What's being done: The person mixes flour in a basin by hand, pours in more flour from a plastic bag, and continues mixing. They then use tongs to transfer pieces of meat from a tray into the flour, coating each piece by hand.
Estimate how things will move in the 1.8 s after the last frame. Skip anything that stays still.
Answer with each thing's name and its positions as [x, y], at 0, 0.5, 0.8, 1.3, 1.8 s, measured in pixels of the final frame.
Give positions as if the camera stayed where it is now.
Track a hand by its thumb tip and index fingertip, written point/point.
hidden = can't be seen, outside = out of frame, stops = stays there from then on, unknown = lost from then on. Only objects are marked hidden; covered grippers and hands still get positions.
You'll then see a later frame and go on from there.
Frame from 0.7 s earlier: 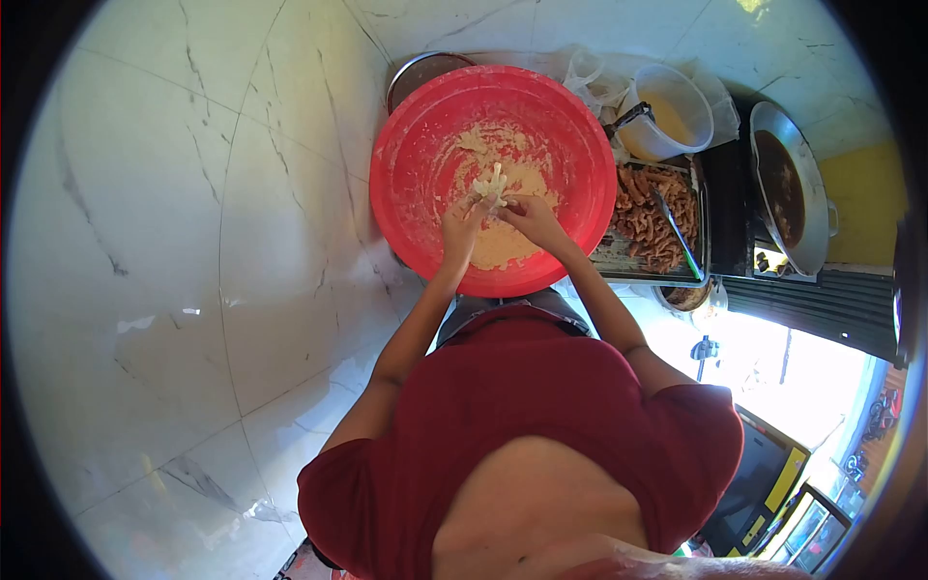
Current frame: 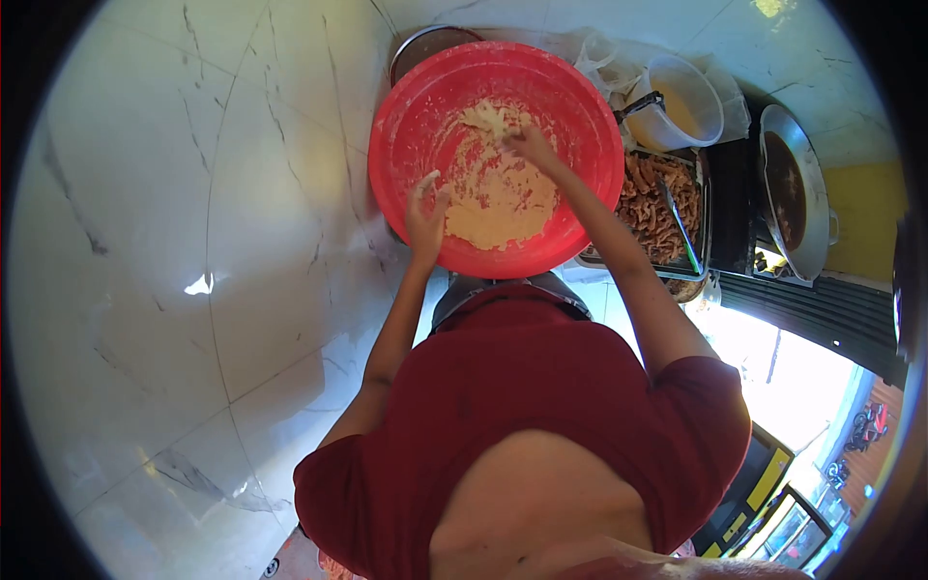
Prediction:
flour-coated meat piece: hidden [476, 235] [495, 215] [487, 205] [490, 188]
left hand: [444, 192]/[433, 176] [433, 199]/[428, 186] [433, 199]/[429, 186] [437, 200]/[433, 187] [487, 198]/[481, 182]
right hand: [499, 143]/[506, 149] [472, 244]/[484, 228] [501, 220]/[504, 205] [497, 223]/[495, 207] [497, 182]/[493, 184]

